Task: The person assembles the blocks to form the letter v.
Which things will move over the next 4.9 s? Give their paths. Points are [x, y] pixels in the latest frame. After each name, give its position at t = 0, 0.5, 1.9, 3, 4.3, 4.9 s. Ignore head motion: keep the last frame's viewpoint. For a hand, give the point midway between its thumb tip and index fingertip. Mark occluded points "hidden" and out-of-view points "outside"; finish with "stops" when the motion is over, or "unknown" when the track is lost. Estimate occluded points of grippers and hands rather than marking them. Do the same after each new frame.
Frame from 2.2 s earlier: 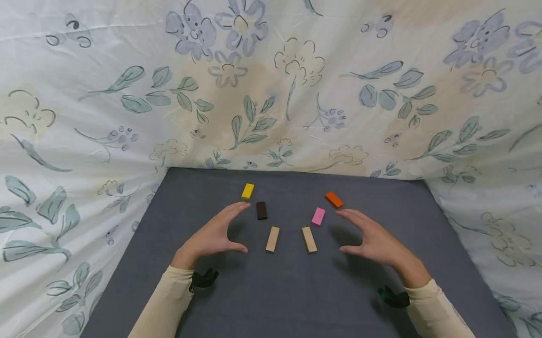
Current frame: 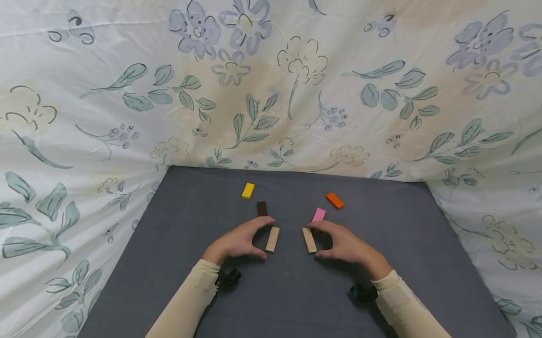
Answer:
plain wooden block: [273, 238] [273, 238] [282, 241] [286, 244] [284, 238] [284, 238]
left hand: [272, 239] [274, 240] [285, 243] [289, 245] [303, 273] [305, 276]
right hand: [313, 241] [312, 240] [309, 243] [304, 248] [305, 248] [316, 234]

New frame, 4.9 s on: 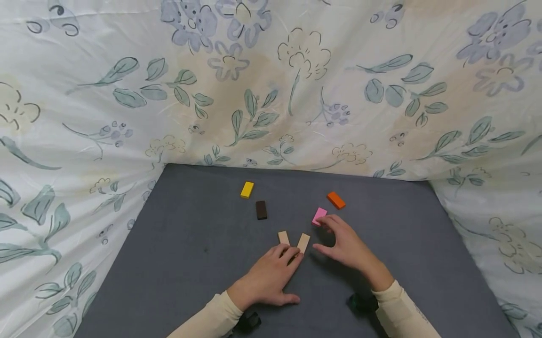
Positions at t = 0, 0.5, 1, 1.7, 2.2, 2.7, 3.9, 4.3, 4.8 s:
right hand: [317, 235] [331, 215] [324, 216] [323, 218] [323, 218] [324, 217] [318, 220] [317, 222] [314, 225]

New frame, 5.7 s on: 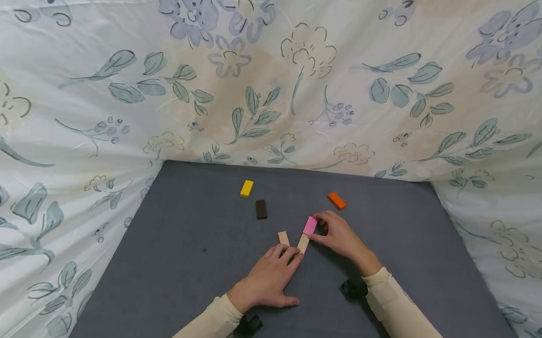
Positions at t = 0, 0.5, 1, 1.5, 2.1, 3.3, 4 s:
right hand: [312, 228] [313, 229] [314, 229] [316, 227] [322, 221] [346, 200] [345, 199]

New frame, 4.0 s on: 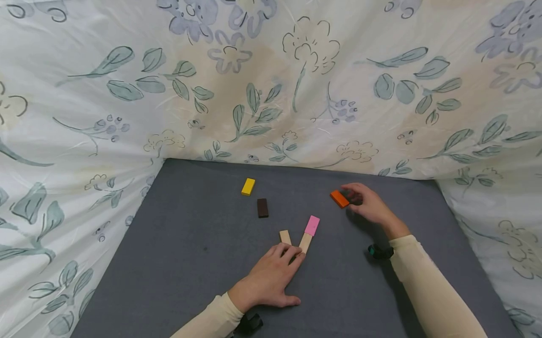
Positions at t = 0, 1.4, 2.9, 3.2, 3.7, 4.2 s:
orange block: [340, 198] [337, 198] [333, 199] [332, 199] [327, 200] [325, 201]
right hand: [348, 197] [342, 200] [338, 200] [337, 200] [333, 201] [331, 201]

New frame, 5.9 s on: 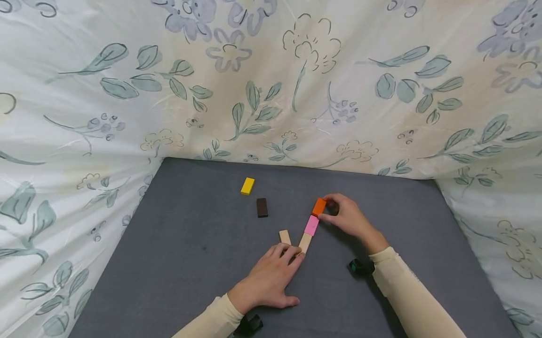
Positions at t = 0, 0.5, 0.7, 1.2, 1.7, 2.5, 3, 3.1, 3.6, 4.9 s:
right hand: [323, 209] [322, 210] [323, 209] [325, 207] [325, 206] [329, 209] [321, 223] [318, 227] [301, 252] [298, 266]

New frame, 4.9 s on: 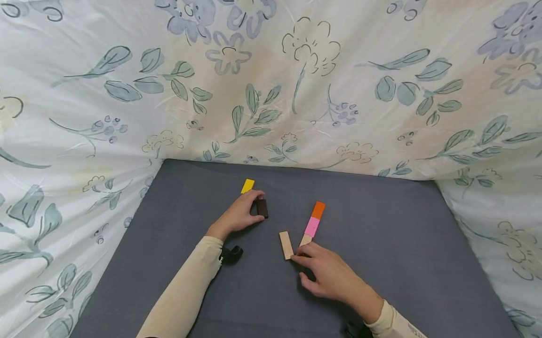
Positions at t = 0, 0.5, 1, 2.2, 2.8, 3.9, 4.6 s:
dark brown block: [263, 208] [265, 210] [272, 212] [278, 212] [281, 216] [281, 219] [282, 221]
left hand: [266, 206] [268, 208] [275, 210] [281, 212] [284, 215] [285, 220] [286, 222]

